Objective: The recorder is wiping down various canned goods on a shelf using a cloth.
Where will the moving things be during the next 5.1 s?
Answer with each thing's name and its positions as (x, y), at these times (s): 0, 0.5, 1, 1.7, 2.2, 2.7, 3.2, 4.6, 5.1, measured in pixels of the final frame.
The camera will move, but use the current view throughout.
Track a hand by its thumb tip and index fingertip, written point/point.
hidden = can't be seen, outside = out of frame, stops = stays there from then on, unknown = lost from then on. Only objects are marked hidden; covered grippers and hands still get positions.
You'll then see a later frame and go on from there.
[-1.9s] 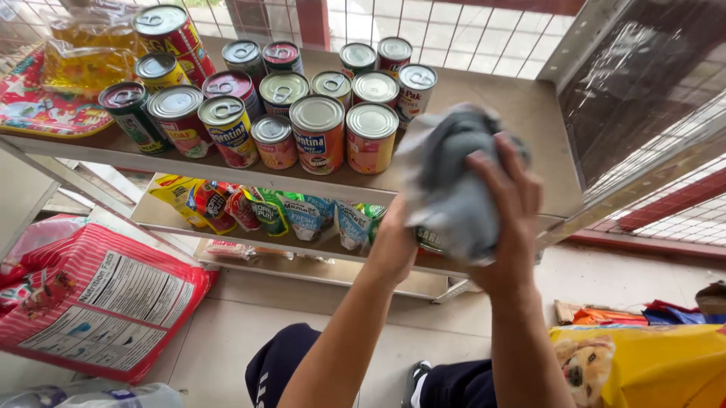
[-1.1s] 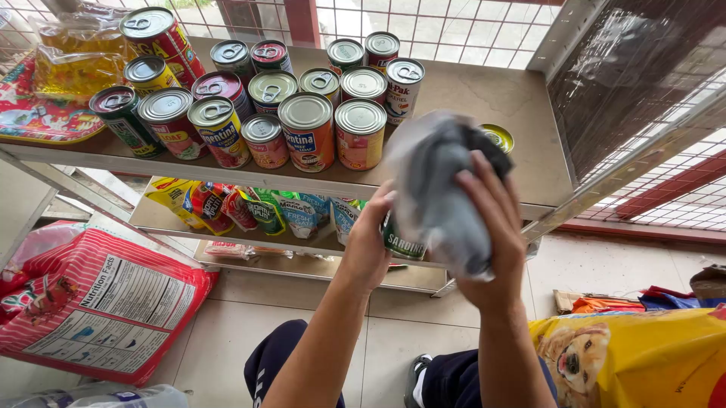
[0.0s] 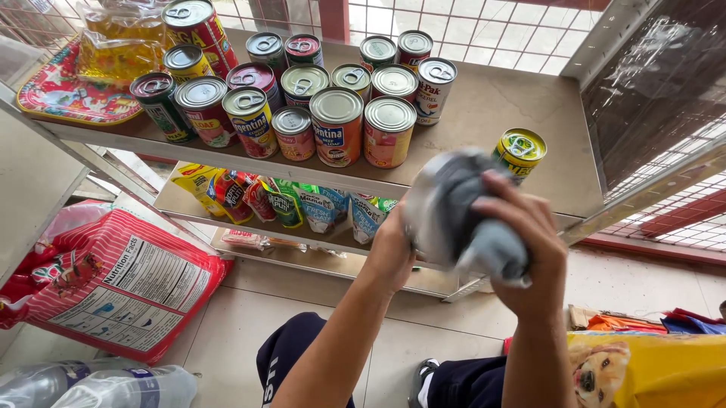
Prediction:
green Lucky 7 sardine can: (421, 212) (431, 214) (436, 189) (418, 205) (434, 189) (422, 184) (423, 224) (427, 215) (429, 215)
gray and white cloth: (463, 218) (499, 196) (446, 259) (491, 210) (454, 254) (453, 241) (467, 219) (491, 236) (470, 286)
left hand: (417, 208)/(431, 187) (412, 195)/(434, 178) (417, 199)/(442, 186) (399, 195)/(426, 190) (419, 203)/(434, 188) (412, 205)/(426, 192) (416, 204)/(436, 185) (415, 205)/(423, 183) (410, 206)/(427, 201)
right hand: (478, 241)/(470, 207) (488, 238)/(513, 196) (467, 271)/(459, 241) (494, 243)/(499, 220) (466, 292)/(466, 258) (453, 256)/(463, 214) (470, 247)/(466, 212) (483, 270)/(489, 235) (480, 307)/(468, 275)

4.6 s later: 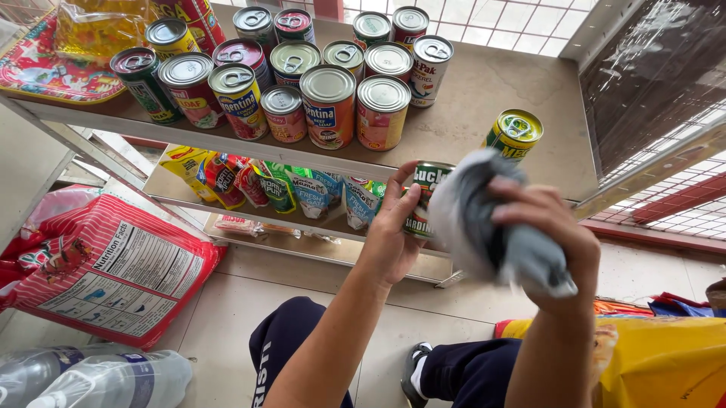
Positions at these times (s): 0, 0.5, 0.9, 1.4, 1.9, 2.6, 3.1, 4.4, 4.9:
gray and white cloth: (493, 221) (470, 272) (471, 275) (472, 209) (483, 220) (491, 200) (486, 219) (489, 219) (462, 275)
left hand: (415, 189)/(423, 166) (410, 190)/(427, 185) (414, 190)/(438, 187) (410, 188)/(436, 196) (414, 192)/(440, 195) (402, 186)/(436, 194) (405, 192)/(424, 178) (415, 200)/(427, 176) (415, 193)/(437, 192)
right hand: (484, 256)/(492, 220) (481, 293)/(468, 261) (478, 305)/(462, 268) (461, 245)/(470, 205) (476, 255)/(483, 214) (470, 223)/(495, 190) (489, 222)/(478, 210) (487, 251)/(493, 217) (466, 302)/(460, 263)

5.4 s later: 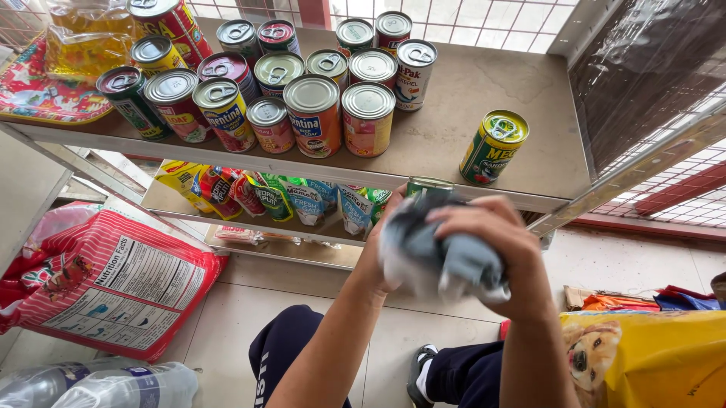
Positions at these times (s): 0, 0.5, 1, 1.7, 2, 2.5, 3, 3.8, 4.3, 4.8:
green Lucky 7 sardine can: (428, 190) (413, 220) (420, 206) (418, 209) (416, 217) (423, 193) (417, 218) (421, 221) (424, 219) (429, 189)
gray and white cloth: (440, 249) (477, 212) (449, 280) (477, 255) (475, 209) (452, 261) (463, 206) (466, 206) (488, 209) (462, 266)
left hand: (405, 205)/(417, 186) (400, 203)/(415, 188) (393, 202)/(420, 190) (402, 202)/(419, 184) (400, 191)/(425, 192) (400, 190)/(419, 185) (399, 188)/(425, 192) (404, 189)/(425, 194) (412, 204)/(419, 180) (409, 195)/(422, 181)
right hand: (437, 263)/(438, 234) (475, 238)/(475, 210) (449, 278)/(443, 258) (482, 269)/(473, 238) (468, 226)/(471, 202) (448, 257)/(446, 234) (457, 222)/(462, 201) (461, 225)/(465, 203) (477, 232)/(477, 207) (473, 279)/(456, 241)

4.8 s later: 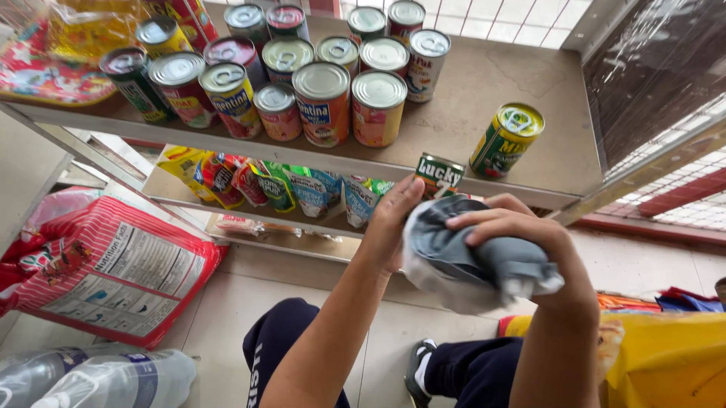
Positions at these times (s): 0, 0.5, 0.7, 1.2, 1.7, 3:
green Lucky 7 sardine can: (437, 182) (425, 199) (429, 177) (435, 182) (425, 212) (417, 204)
gray and white cloth: (471, 256) (475, 196) (461, 245) (460, 237) (480, 198) (485, 209)
left hand: (416, 187)/(429, 174) (412, 186)/(429, 174) (406, 186)/(414, 163) (415, 194)/(427, 173) (392, 183)/(419, 171) (417, 198)/(421, 184)
right hand: (482, 268)/(464, 232) (476, 208)/(476, 191) (468, 252)/(463, 217) (458, 252)/(462, 225) (473, 216)/(480, 193) (479, 233)/(482, 204)

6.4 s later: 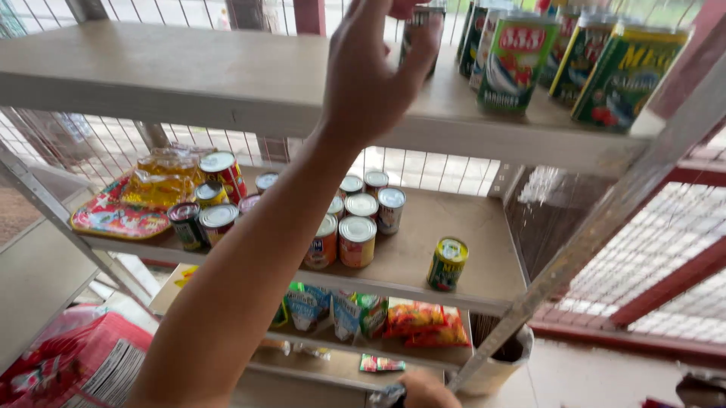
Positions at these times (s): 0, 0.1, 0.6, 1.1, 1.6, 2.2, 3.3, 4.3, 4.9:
green Lucky 7 sardine can: (420, 41) (414, 54) hidden hidden hidden hidden hidden hidden hidden
gray and white cloth: (387, 397) (398, 402) (408, 402) (410, 399) (422, 355) (405, 311) (434, 295) (417, 319) (409, 336)
yellow and green Mega sardine can: (447, 264) (447, 264) (447, 264) (449, 258) (378, 284) (371, 276) (391, 305) (382, 286) (390, 289)
left hand: (431, 37)/(419, 13) (422, 142)/(414, 129) (390, 242)/(385, 219) (462, 277)/(444, 249) (385, 292)/(390, 279) (366, 291)/(380, 275) (390, 306)/(391, 278) (381, 302)/(385, 280) (376, 302)/(384, 282)
right hand: (409, 398)/(412, 399) (414, 397)/(412, 395) (430, 401)/(415, 397) (432, 399)/(419, 395) (444, 370)/(428, 346) (404, 341)/(398, 305) (428, 332)/(430, 302) (409, 360)/(407, 315) (406, 355)/(407, 327)

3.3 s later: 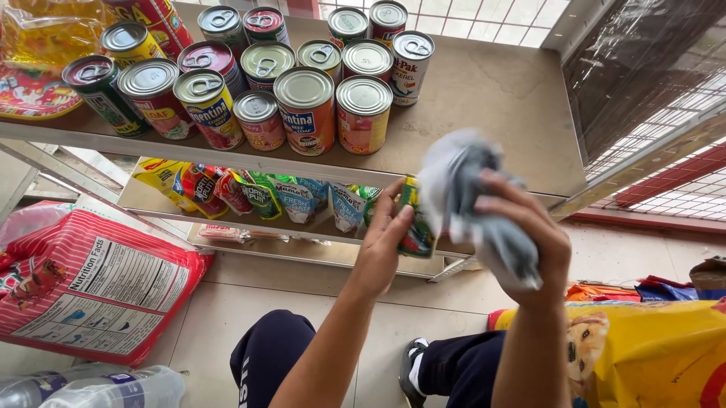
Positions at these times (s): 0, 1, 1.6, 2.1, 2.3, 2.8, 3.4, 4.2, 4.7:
gray and white cloth: (474, 204) (447, 235) (434, 254) (453, 218) (443, 274) (443, 275) (454, 230) (457, 223) (457, 215)
yellow and green Mega sardine can: (415, 219) (404, 193) (416, 197) (398, 212) (406, 193) (416, 193) (411, 203) stops
left hand: (405, 214)/(406, 177) (393, 209)/(396, 179) (386, 209)/(396, 183) (385, 201)/(399, 183) (383, 199)/(395, 181) (386, 196)/(404, 177) (402, 210)/(418, 185) (396, 210)/(406, 179) (393, 204)/(404, 177)
right hand: (463, 252)/(467, 214) (434, 283)/(434, 230) (430, 278)/(431, 243) (436, 257)/(441, 216) (437, 295)/(426, 253) (443, 295)/(435, 260) (445, 254)/(456, 207) (451, 231)/(457, 204) (444, 234)/(457, 202)

